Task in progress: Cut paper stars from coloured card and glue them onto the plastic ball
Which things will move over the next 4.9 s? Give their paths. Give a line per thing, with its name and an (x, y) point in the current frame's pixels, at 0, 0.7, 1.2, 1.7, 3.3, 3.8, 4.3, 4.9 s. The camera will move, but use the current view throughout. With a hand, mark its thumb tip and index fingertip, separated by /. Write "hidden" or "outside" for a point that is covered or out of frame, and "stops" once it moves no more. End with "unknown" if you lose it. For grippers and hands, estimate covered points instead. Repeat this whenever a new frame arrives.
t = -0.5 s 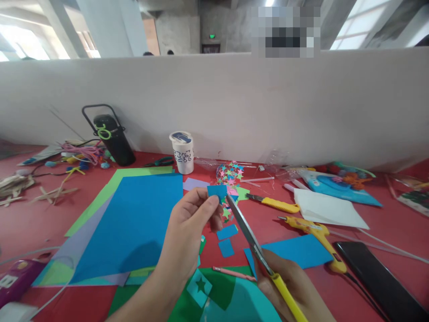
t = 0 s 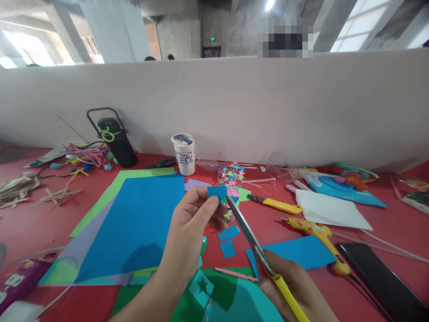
yellow-handled scissors: (264, 264) (264, 263) hidden hidden hidden hidden (302, 240) (280, 249)
small blue card piece, trimmed: (217, 192) (215, 192) (219, 197) (221, 198) (211, 193) (204, 188) (261, 248) (225, 199)
left hand: (217, 196)/(216, 205) (213, 195)/(214, 205) (216, 201)/(215, 209) (221, 200)/(220, 209) (219, 199)/(219, 208) (207, 194)/(206, 206) (261, 256)/(258, 265) (221, 205)/(218, 210)

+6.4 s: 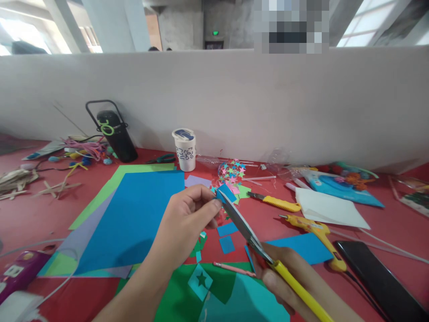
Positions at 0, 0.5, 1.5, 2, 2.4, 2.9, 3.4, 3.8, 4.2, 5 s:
right hand: (261, 266)/(274, 281) (257, 265)/(269, 286) (257, 268)/(271, 284) (260, 269)/(271, 279) (268, 282)/(269, 281) (273, 279)/(272, 281) (262, 272)/(260, 285) (256, 268)/(246, 283) (252, 267)/(249, 285) (257, 273)/(251, 286)

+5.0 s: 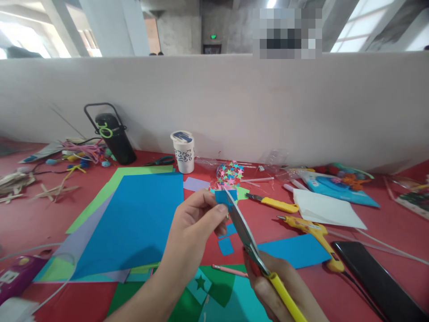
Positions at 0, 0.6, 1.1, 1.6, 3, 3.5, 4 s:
yellow-handled scissors: (260, 263) (259, 257) (257, 255) (257, 255) (261, 258) stops
left hand: (226, 204)/(222, 214) (230, 202)/(228, 210) (221, 200)/(220, 207) (222, 198)/(218, 206) (212, 199)/(211, 202) (213, 201)/(210, 206) (213, 202)/(209, 207)
right hand: (254, 274)/(249, 288) (242, 266)/(254, 280) (239, 263)/(250, 272) (238, 266)/(252, 272) (263, 283)/(260, 284) (263, 285)/(265, 294) (260, 282)/(263, 294)

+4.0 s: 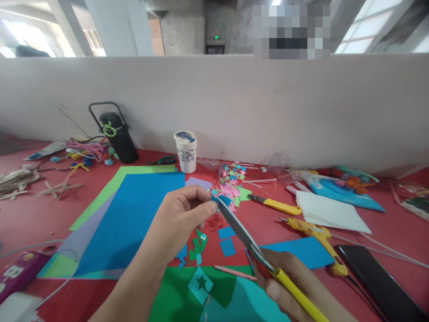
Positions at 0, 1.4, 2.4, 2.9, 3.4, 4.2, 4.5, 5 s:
small blue card piece, trimmed: (223, 200) (223, 201) (223, 201) (223, 201) (231, 203) (234, 206) stops
left hand: (217, 202)/(213, 207) (214, 202)/(213, 208) (215, 200)/(214, 207) (214, 199)/(211, 206) (224, 204)/(222, 210) (227, 205)/(223, 216) (230, 208)/(222, 221) (229, 207)/(224, 221)
right hand: (264, 284)/(266, 295) (264, 277)/(262, 294) (263, 280)/(265, 294) (261, 281)/(271, 287) (256, 288)/(262, 282) (273, 287)/(268, 285) (272, 286)/(263, 291) (272, 285)/(268, 289)

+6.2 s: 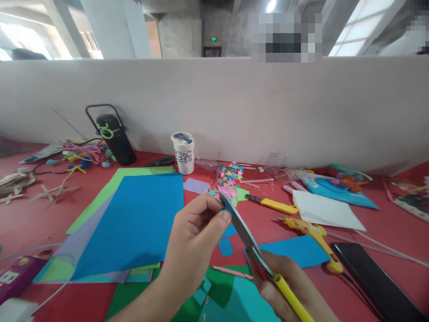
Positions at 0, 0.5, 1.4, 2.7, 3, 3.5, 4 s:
yellow-handled scissors: (264, 266) (316, 238) (288, 224) (305, 228) (298, 231) (312, 243) (313, 239)
small blue card piece, trimmed: (229, 207) (269, 258) (241, 234) hidden hidden (279, 281) (277, 276)
small blue card square: (225, 247) (225, 247) (225, 247) (228, 251) (244, 235) (266, 249) (272, 248)
left hand: (228, 211)/(222, 224) (273, 250)/(261, 257) (239, 240)/(238, 245) (217, 251)/(222, 248) (242, 243)/(239, 247) (269, 259)/(267, 261) (279, 257)/(272, 262)
right hand: (258, 285)/(267, 295) (274, 254)/(284, 274) (264, 232)/(286, 257) (280, 230)/(306, 266) (274, 240)/(294, 265) (277, 252)/(297, 281) (276, 245)/(288, 275)

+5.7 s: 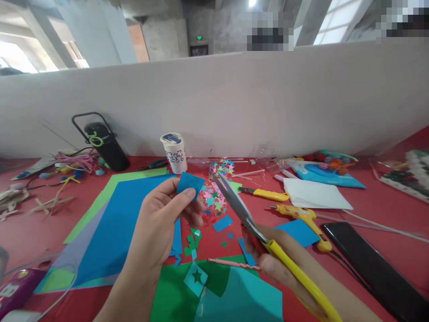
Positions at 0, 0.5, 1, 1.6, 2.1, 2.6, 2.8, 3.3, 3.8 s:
yellow-handled scissors: (258, 236) (269, 231) (255, 241) (253, 241) (251, 241) (252, 242) (251, 241) (252, 240) (258, 236)
small blue card square: (190, 186) (204, 182) (203, 188) (207, 191) (207, 192) (206, 192) (206, 191) (207, 194) (211, 197)
left hand: (196, 188)/(195, 194) (211, 186)/(210, 192) (208, 192)/(209, 198) (213, 195)/(212, 202) (212, 195)/(212, 201) (212, 196)/(213, 203) (212, 195)/(213, 203) (204, 191)/(203, 197) (209, 193)/(205, 195)
right hand: (260, 257)/(260, 262) (271, 255)/(270, 261) (252, 268)/(251, 266) (248, 259)/(258, 265) (245, 251)/(255, 266) (243, 253)/(259, 265) (243, 252)/(259, 264) (250, 260)/(254, 268) (260, 258)/(260, 264)

